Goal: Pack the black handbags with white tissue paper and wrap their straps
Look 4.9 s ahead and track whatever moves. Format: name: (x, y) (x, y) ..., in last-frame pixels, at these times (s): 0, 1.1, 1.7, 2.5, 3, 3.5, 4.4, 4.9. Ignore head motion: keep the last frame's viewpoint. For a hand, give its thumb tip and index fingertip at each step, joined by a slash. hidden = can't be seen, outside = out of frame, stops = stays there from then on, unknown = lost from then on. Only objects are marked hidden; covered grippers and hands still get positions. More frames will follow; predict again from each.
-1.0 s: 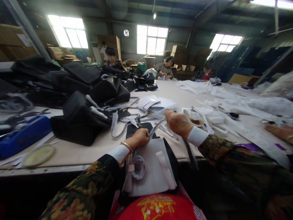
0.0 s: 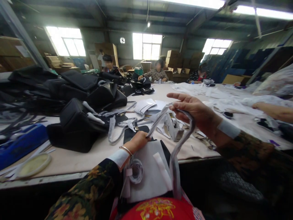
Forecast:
plastic-wrapped black bag strap: (173, 107) (168, 124) (151, 128) (152, 128) (153, 131) (150, 130) (147, 131) (144, 133)
left hand: (150, 140)/(149, 142) (136, 111)/(134, 106) (150, 120)/(147, 125) (156, 139)/(157, 144) (156, 145)/(153, 148) (153, 145)/(151, 150) (153, 145)/(153, 147) (155, 150)/(152, 155)
right hand: (173, 105)/(168, 95) (182, 142)/(185, 148) (155, 142)/(157, 146) (156, 140)/(158, 146) (156, 144)/(156, 148) (160, 140)/(156, 139) (153, 149)/(159, 154) (149, 146)/(153, 152)

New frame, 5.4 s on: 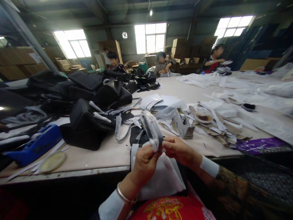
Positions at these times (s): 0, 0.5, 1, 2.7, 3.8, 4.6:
plastic-wrapped black bag strap: (152, 131) (151, 131) (150, 135) (151, 142) stops
left hand: (161, 152)/(165, 154) (155, 145)/(152, 151) (154, 148)/(154, 155) (154, 144)/(149, 149) unknown
right hand: (160, 144)/(162, 151) (159, 151)/(162, 158) (155, 153)/(162, 157) (156, 157)/(158, 157) (157, 141)/(163, 146) (158, 138)/(152, 135)

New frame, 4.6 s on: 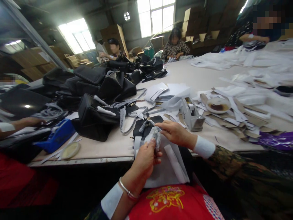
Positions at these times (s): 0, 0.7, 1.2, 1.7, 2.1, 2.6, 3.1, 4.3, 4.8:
plastic-wrapped black bag strap: (153, 137) (150, 136) (152, 142) (152, 137) (154, 140) (152, 144) (153, 145) hidden hidden
folded white tissue strip: (175, 163) (175, 163) (175, 163) (175, 163) (178, 166) (162, 161) (159, 161) hidden hidden
left hand: (157, 136)/(158, 143) (145, 134)/(150, 141) (147, 137)/(151, 146) (157, 138)/(157, 146) (162, 146)/(165, 153) (159, 149)/(165, 160) (161, 152)/(163, 162) unknown
right hand: (161, 131)/(154, 128) (157, 132)/(154, 131) (153, 134)/(150, 136) (165, 139)/(167, 140) (176, 169)/(175, 171) (161, 159)/(162, 161) (159, 160)/(165, 170) (203, 110)/(203, 110) (202, 114)/(204, 113)

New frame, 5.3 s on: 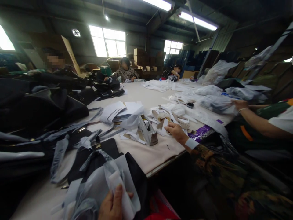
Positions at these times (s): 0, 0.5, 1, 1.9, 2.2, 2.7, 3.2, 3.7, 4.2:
plastic-wrapped black bag strap: hidden (110, 176) (108, 182) (107, 180) (108, 179) (107, 181) (103, 188) stops
folded white tissue strip: hidden (118, 200) (115, 209) (115, 206) (116, 206) (114, 208) (112, 213) (111, 215) (112, 218)
white and brown cardboard strip: (165, 126) (165, 156) (142, 163) (150, 176) (150, 172) (143, 193) (126, 185) (122, 186) (116, 188)
right hand: (165, 126)/(168, 131) (168, 152)/(162, 143) (135, 158)/(138, 161) (137, 164)/(135, 161) (136, 162)/(137, 163) (127, 181)/(128, 180) (128, 182)/(133, 189) (121, 184)/(127, 188) (114, 194)/(123, 193)

